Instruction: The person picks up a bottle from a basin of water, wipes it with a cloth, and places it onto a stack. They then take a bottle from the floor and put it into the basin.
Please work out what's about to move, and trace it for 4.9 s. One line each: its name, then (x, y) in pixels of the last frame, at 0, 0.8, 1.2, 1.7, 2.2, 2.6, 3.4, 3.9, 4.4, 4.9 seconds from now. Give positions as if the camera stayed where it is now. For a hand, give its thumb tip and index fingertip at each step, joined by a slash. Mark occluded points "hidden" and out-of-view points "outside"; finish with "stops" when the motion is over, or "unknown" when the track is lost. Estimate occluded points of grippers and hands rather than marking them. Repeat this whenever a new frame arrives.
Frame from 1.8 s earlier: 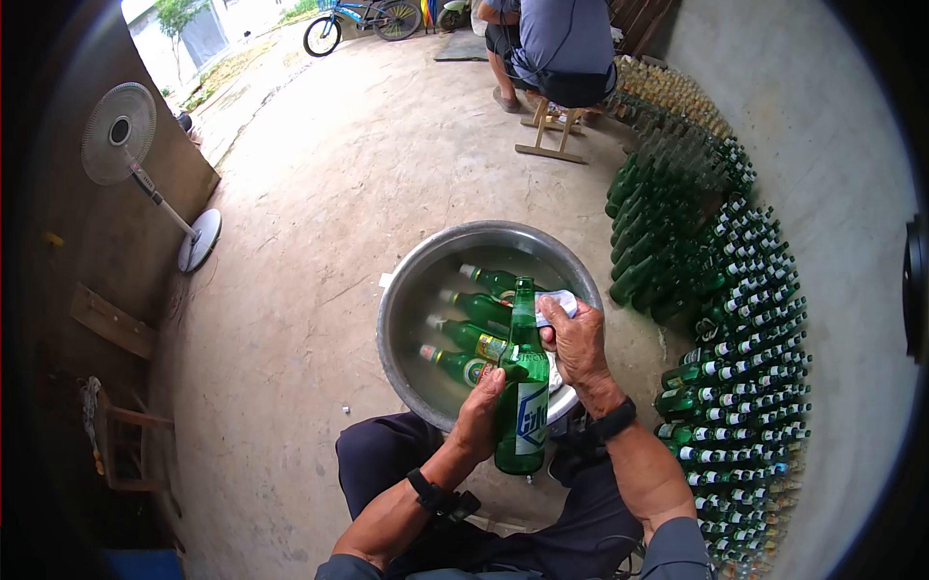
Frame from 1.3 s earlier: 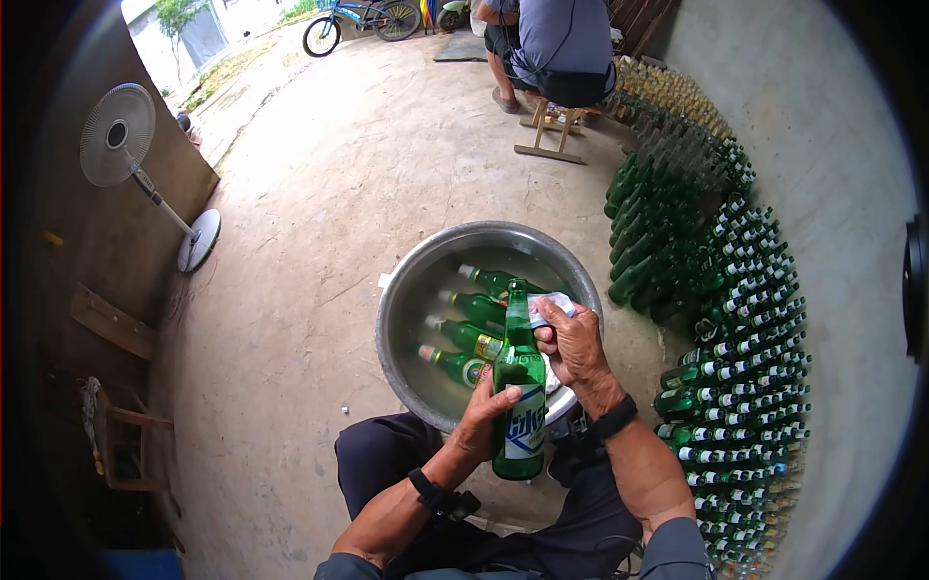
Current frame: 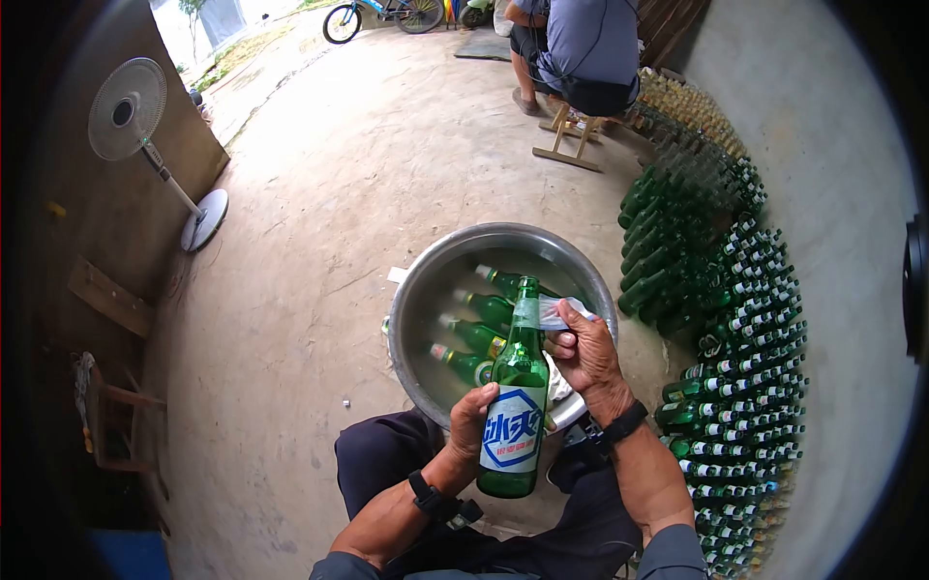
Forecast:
green glass bottle with blue and white label: (517, 399) (504, 400) (512, 401) (514, 394) (502, 394) (500, 394) (516, 388) (509, 390) (486, 380) (480, 389)
left hand: (485, 381)/(531, 382) (468, 370)/(530, 374) (487, 384)/(528, 386) (482, 371)/(528, 374) (466, 366)/(522, 371) (465, 370)/(518, 371) (479, 363)/(529, 362) (480, 376)/(530, 372) (454, 356)/(511, 350) (454, 371)/(500, 368)
right hand: (566, 297)/(564, 306) (557, 298)/(557, 307) (567, 297)/(561, 303) (577, 296)/(575, 305) (565, 293)/(563, 303) (569, 291)/(568, 300) (580, 292)/(576, 301) (579, 294)/(576, 302) (586, 289)/(581, 295) (541, 299)/(542, 303)

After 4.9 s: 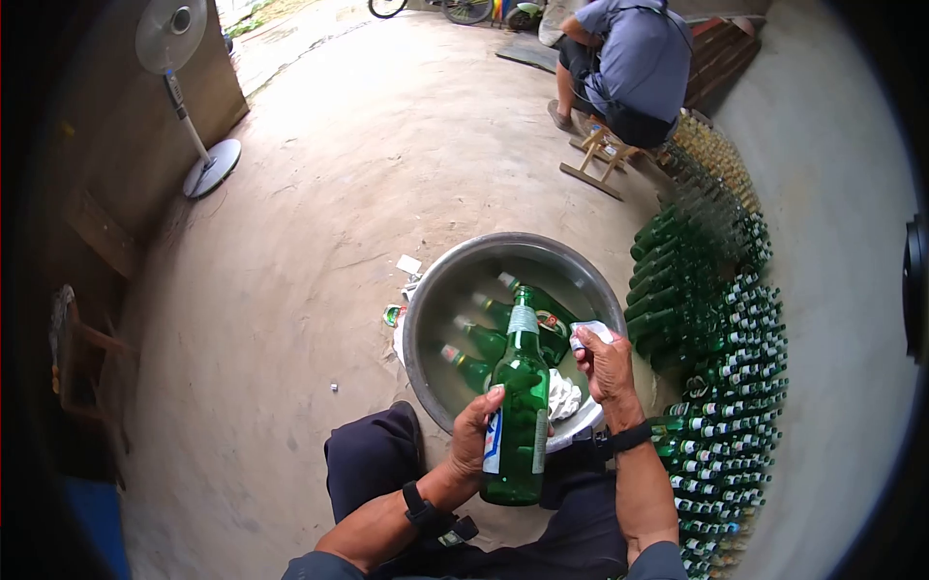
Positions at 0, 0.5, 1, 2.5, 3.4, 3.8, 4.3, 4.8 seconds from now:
green glass bottle with blue and white label: (518, 406) (475, 384) (428, 346) (480, 394) (528, 405) (521, 408) (531, 422) (538, 425)
white paper neck label: (589, 333) (502, 246) (438, 240) hidden hidden hidden hidden hidden
white cloth: (563, 396) (563, 396) (563, 396) (563, 396) (557, 395) (552, 410) (555, 361) (555, 365)
left hand: (496, 385)/(538, 387) (453, 389)/(491, 371) (410, 376)/(434, 355) (462, 383)/(494, 381) (530, 398)/(537, 397) (530, 406)/(529, 399) (548, 428)/(525, 408) (553, 430)/(529, 406)
right hand: (579, 323)/(578, 326) (490, 245)/(491, 247) (436, 249)/(445, 246) (499, 309)/(484, 319) (554, 372)/(566, 364) (548, 391)/(555, 392) (537, 366)/(546, 357) (542, 375)/(547, 354)

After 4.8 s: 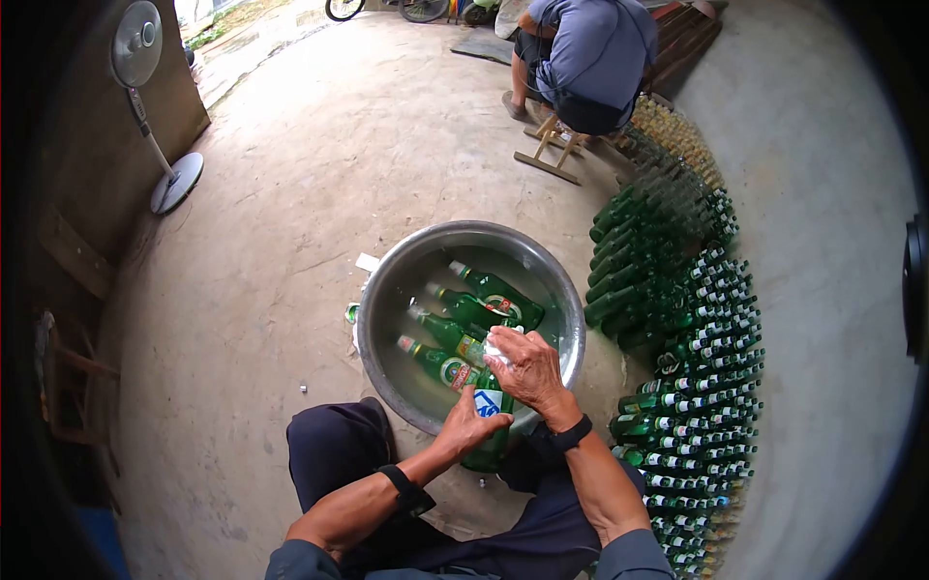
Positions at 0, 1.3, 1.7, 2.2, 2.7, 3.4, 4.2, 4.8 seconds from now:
green glass bottle with blue and white label: (493, 407) (508, 401) (504, 396) (512, 398) (507, 390) (492, 391) (501, 403) (499, 405)
white cloth: (501, 345) (529, 347) (530, 341) (531, 353) (533, 330) (503, 329) (509, 348) (515, 346)
left hand: (508, 412)/(484, 390) (517, 419)/(504, 393) (514, 412)/(502, 387) (518, 426)/(518, 394) (518, 425)/(482, 376) (507, 418)/(472, 374) (516, 433)/(480, 390) (515, 427)/(480, 380)
right hand: (490, 357)/(494, 336) (520, 327)/(513, 332) (515, 323)/(509, 326) (531, 319)/(520, 327) (518, 314)/(525, 314) (499, 345)/(492, 319) (511, 330)/(508, 327) (512, 333)/(505, 332)

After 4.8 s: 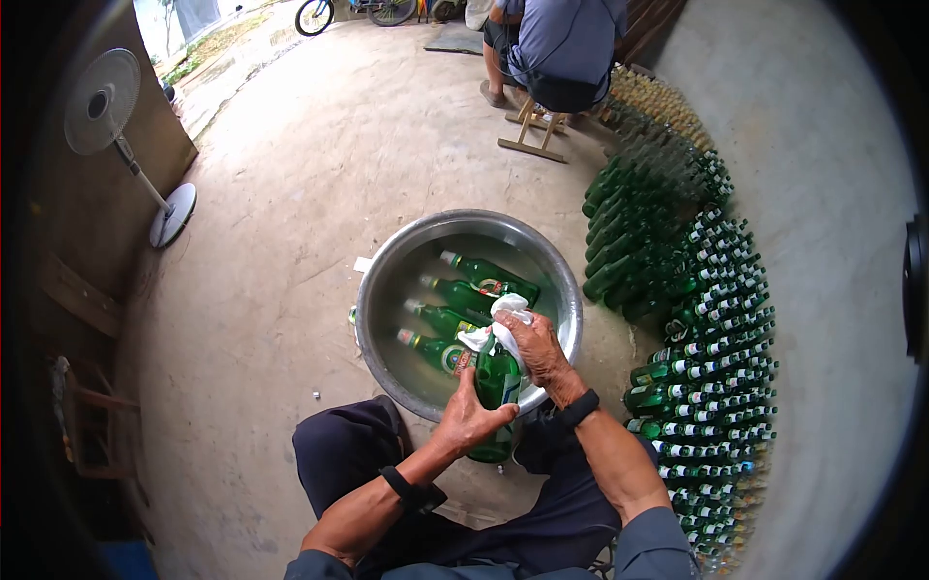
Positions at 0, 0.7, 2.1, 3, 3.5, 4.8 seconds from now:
left hand: (513, 404)/(476, 363) (507, 409)/(507, 377) (515, 414)/(482, 374) (512, 415)/(472, 376) stops
right hand: (499, 311)/(493, 311) (519, 299)/(494, 302) (508, 298)/(503, 323) (509, 305)/(510, 333) (500, 309)/(497, 324) (492, 330)/(492, 341)

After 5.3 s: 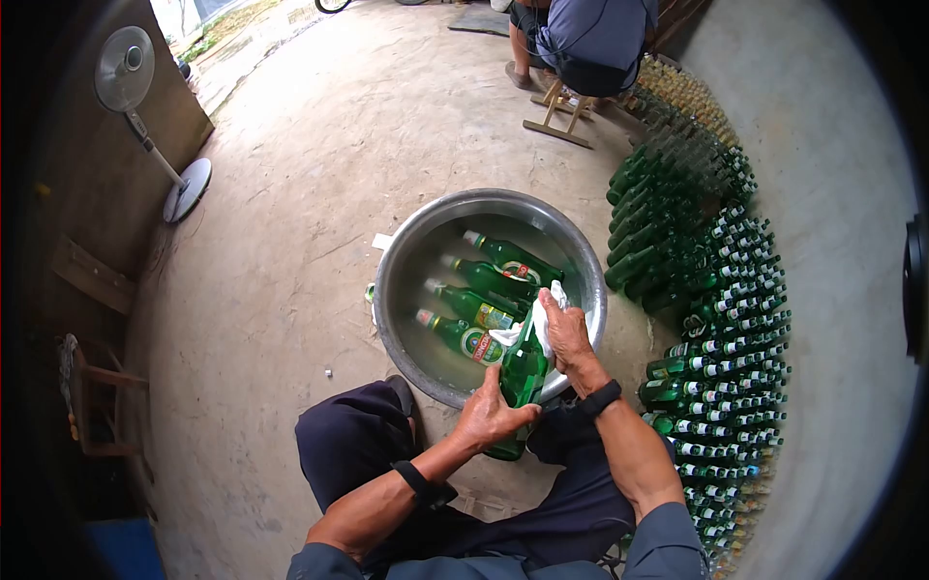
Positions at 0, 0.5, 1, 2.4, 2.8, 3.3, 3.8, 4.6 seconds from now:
left hand: (534, 403)/(499, 362) (528, 395)/(513, 355) (534, 400)/(521, 359) (524, 391)/(522, 356) (529, 399)/(530, 360) (524, 394)/(532, 364) (526, 389)/(530, 358) (523, 386)/(531, 365)
right hand: (542, 286)/(538, 313) (523, 311)/(515, 308) (543, 274)/(530, 296) (526, 309)/(517, 313) (536, 287)/(525, 298) (535, 295)/(527, 306) (536, 284)/(528, 302) (531, 285)/(523, 299)

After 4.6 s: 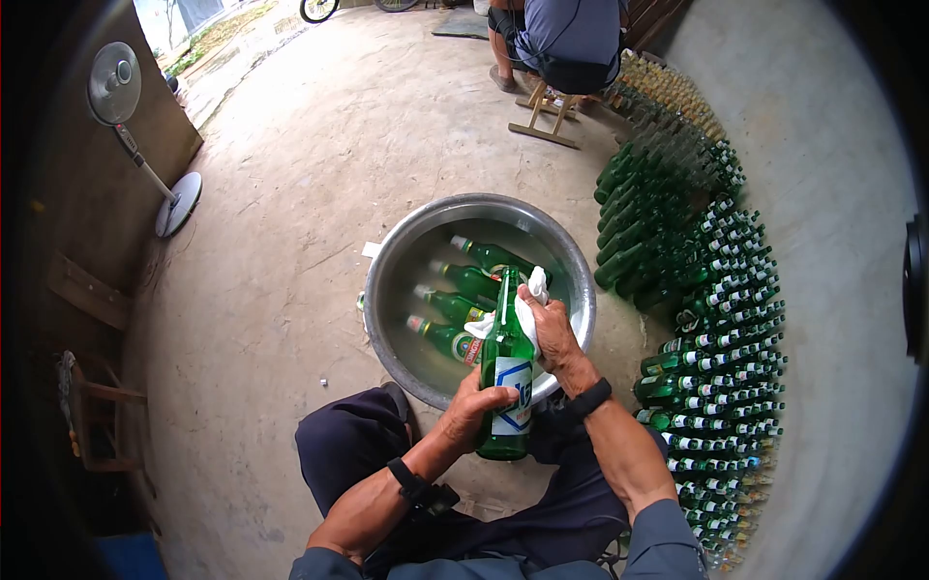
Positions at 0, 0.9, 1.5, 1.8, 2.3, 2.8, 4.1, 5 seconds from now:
white cloth: (527, 307) (531, 309) (536, 309) (538, 310) (536, 311) (540, 312) (561, 304) (533, 302)
left hand: (511, 388)/(519, 366) (510, 388)/(521, 363) (520, 395)/(522, 358) (517, 390)/(521, 357) (522, 397)/(516, 353) (519, 395)/(523, 357) (513, 386)/(520, 349) (529, 388)/(512, 349)
right hand: (517, 288)/(510, 301) (519, 303)/(506, 306) (531, 282)/(519, 300) (533, 295)/(515, 302) (527, 284)/(518, 301) (536, 282)/(521, 299) (569, 269)/(545, 282) (526, 285)/(520, 307)

